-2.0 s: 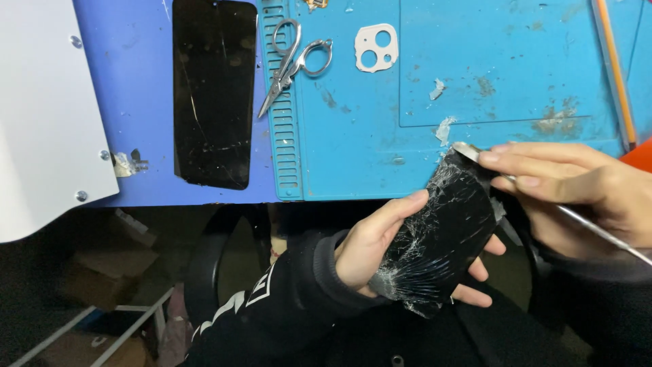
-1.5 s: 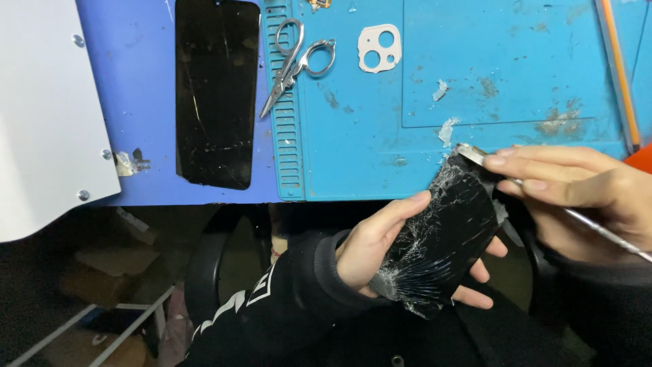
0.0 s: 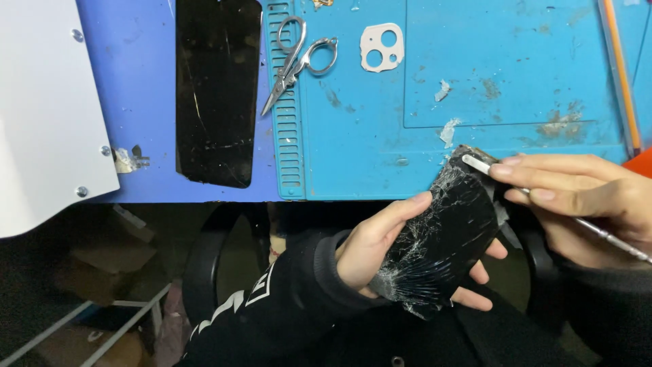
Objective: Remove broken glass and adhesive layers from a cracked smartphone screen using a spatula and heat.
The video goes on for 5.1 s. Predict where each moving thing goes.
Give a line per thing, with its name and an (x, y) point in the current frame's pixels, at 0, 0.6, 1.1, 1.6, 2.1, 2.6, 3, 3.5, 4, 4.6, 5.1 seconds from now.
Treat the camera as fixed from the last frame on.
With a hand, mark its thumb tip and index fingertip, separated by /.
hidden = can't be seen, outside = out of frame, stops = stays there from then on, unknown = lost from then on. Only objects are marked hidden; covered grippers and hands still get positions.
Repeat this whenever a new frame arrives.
thin metal spatula: (570, 216) (553, 218) (555, 218) (559, 216) (559, 216) (561, 216) (556, 216) (570, 183) (568, 197) (563, 202) (560, 207)
right hand: (533, 189)/(507, 169) (524, 191)/(491, 176) (526, 197)/(496, 179) (523, 193)/(498, 178) (529, 189)/(502, 172) (530, 201)/(501, 184) (536, 189)/(507, 171) (532, 177)/(545, 161) (512, 177)/(512, 172) (510, 179)/(515, 188) (512, 184)/(529, 177)

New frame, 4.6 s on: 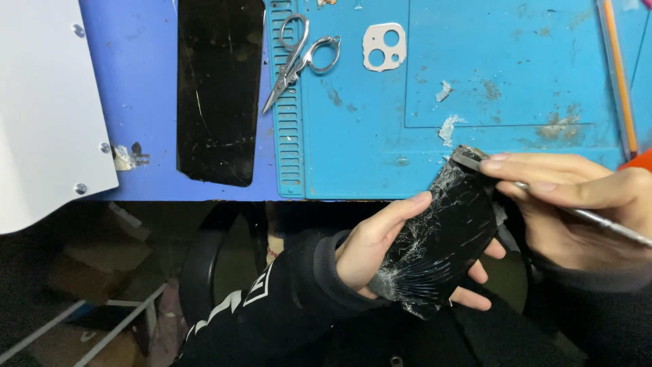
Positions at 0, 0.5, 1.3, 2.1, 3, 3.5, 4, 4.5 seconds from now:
right hand: (510, 182)/(516, 190) (512, 187)/(530, 180) (510, 197)/(505, 186) (510, 195)/(517, 182) (520, 186)/(513, 169) (521, 185)/(504, 175) (518, 195)/(509, 182) (526, 185)/(506, 170)

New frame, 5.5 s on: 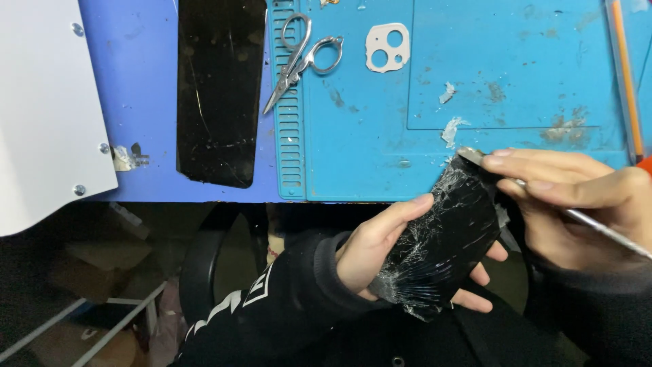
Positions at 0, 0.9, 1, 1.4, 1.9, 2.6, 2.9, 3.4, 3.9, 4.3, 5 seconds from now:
thin metal spatula: (565, 209) (565, 205) (575, 205) (578, 207) (578, 203) (583, 195) (580, 205) (567, 202) (571, 203) (560, 206) (567, 206)
right hand: (519, 184)/(509, 174) (515, 182)/(523, 167) (521, 190)/(516, 176) (526, 175)/(519, 173) (523, 174)/(516, 168) (541, 172)/(538, 168) (523, 177)/(534, 178) (516, 177)/(534, 174) (515, 173)/(538, 168) (510, 175)/(532, 171) (516, 172)/(547, 171)

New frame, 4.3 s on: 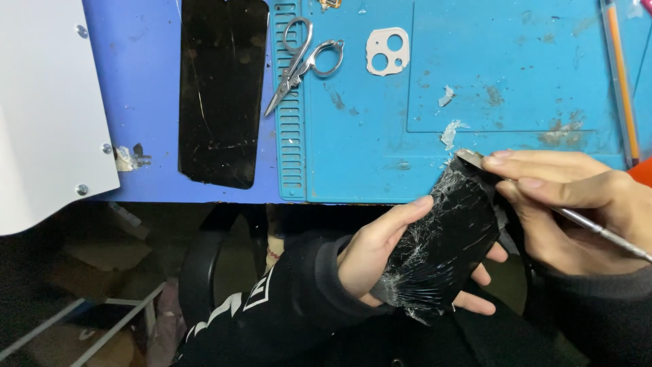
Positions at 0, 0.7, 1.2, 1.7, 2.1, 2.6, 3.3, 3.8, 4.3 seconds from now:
thin metal spatula: (562, 211) (569, 211) (563, 217) (574, 214) (564, 213) (571, 213) (577, 210) (572, 213) (568, 212)
right hand: (512, 180)/(534, 177) (518, 178)/(550, 176) (512, 179)/(542, 176) (517, 180)/(542, 181) (514, 180)/(535, 172) (518, 179)/(541, 176) (519, 175)/(531, 185) (517, 180)/(522, 184) (519, 180)/(539, 176)

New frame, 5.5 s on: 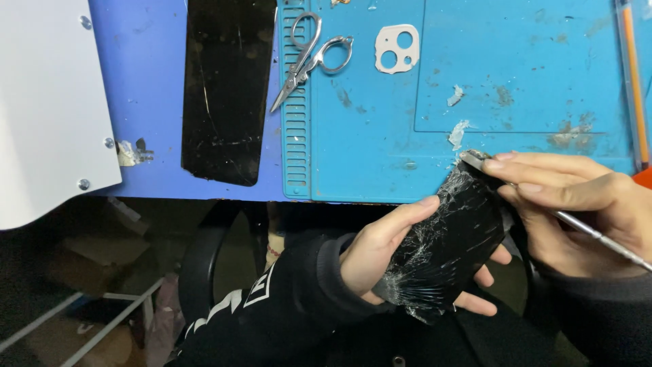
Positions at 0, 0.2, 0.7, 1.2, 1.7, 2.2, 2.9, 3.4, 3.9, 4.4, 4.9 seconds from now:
thin metal spatula: (566, 217) (576, 218) (579, 210) (582, 211) (568, 216) (579, 211) (567, 213) (582, 209) (597, 157) (582, 148) (569, 152)
right hand: (512, 182)/(537, 185) (521, 182)/(537, 186) (525, 181)/(540, 189) (526, 180)/(533, 194) (512, 181)/(541, 181) (524, 178)/(546, 191) (511, 178)/(542, 180) (528, 180)/(516, 181) (565, 150)/(562, 142) (555, 151)/(568, 136) (545, 142)/(572, 139)

